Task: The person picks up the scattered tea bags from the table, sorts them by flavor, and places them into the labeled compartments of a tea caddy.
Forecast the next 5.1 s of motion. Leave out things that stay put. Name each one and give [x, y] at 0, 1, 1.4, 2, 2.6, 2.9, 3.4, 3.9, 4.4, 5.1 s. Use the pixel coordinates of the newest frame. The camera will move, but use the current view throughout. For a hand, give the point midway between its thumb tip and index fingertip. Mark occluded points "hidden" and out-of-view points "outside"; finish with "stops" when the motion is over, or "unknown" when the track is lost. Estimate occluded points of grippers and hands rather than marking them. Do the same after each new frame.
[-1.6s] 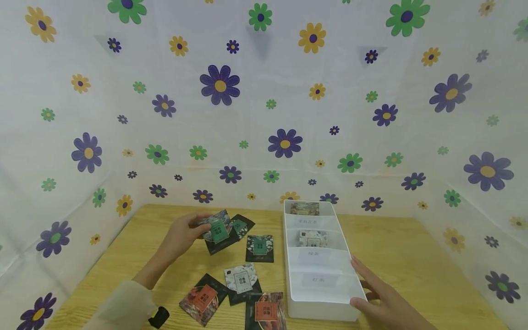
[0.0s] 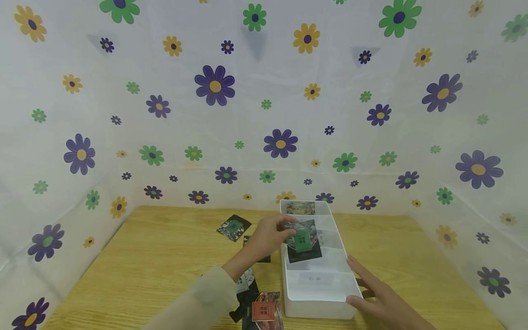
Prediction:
green tea bag: [303, 241] [313, 258] [313, 262] stops
red tea bag: [193, 299] [193, 299] [193, 299] [193, 299] [193, 299] [193, 299] [193, 299] [193, 299] [196, 313] [197, 306]
left hand: [297, 225] [311, 246] [311, 250] [309, 252] [304, 244] [286, 237] [250, 239] [223, 262] [205, 282] [205, 294]

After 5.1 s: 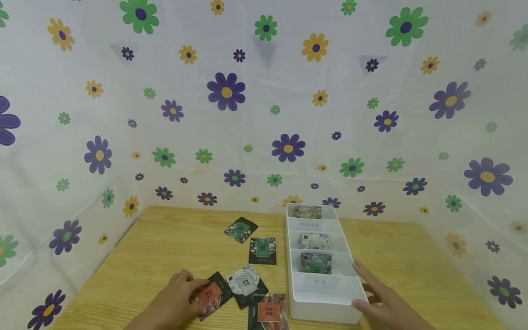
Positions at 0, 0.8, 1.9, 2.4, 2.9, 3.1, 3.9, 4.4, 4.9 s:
red tea bag: [210, 295] [204, 287] [199, 276] [196, 268] [208, 257] [217, 255] [275, 251] [310, 266] [321, 279]
left hand: [212, 293] [199, 273] [194, 271] [192, 256] [202, 241] [211, 238] [267, 235] [302, 248] [316, 263]

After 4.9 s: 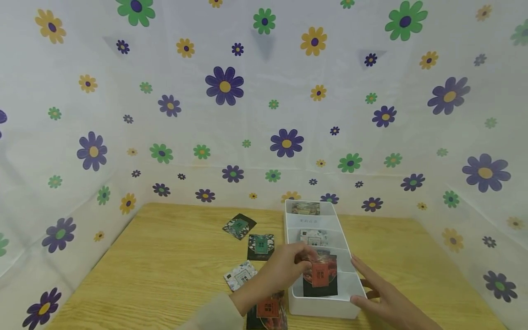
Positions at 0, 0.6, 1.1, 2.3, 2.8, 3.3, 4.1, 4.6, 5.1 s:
red tea bag: [268, 310] [268, 310] [268, 310] [268, 310] [268, 310] [265, 309] [272, 318] [265, 319] [253, 319]
left hand: [315, 259] [320, 272] [319, 274] [295, 259] [280, 277] [279, 294] [281, 311] [275, 310] [266, 306]

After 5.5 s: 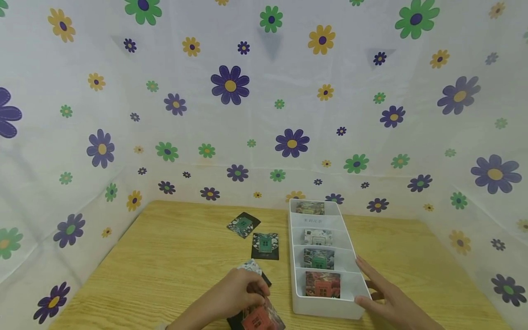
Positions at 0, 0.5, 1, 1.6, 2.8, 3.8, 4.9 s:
red tea bag: [257, 320] [272, 303] [292, 277] [306, 264] [327, 282] [326, 286] [323, 284]
left hand: [269, 297] [276, 275] [287, 251] [297, 242] [322, 267] [317, 272] [262, 249]

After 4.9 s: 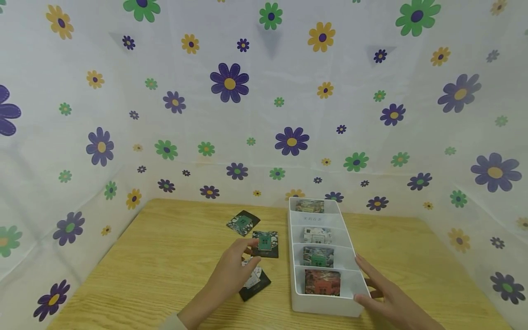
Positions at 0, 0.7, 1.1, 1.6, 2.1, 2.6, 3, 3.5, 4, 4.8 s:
white tea bag: [253, 280] [253, 280] [249, 278] [250, 278] [251, 276] [251, 275] [255, 250] [279, 223] [297, 214] [310, 225]
left hand: [262, 247] [243, 257] [242, 264] [245, 269] [246, 269] [247, 264] [250, 240] [269, 214] [287, 205] [303, 212]

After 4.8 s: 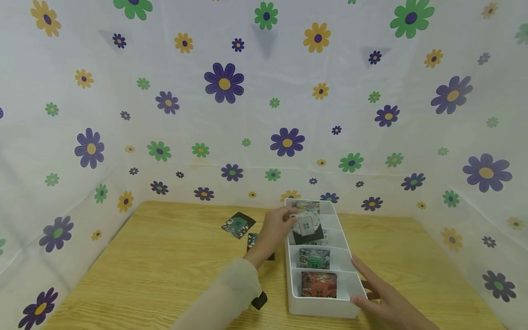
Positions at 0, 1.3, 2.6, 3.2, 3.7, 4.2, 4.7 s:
white tea bag: [307, 226] [314, 236] stops
green tea bag: [253, 243] [253, 243] [253, 243] [263, 245] [263, 244] [264, 244] [263, 237]
left hand: [299, 213] [306, 226] [261, 221] [261, 233] [261, 238] [261, 237] [261, 224]

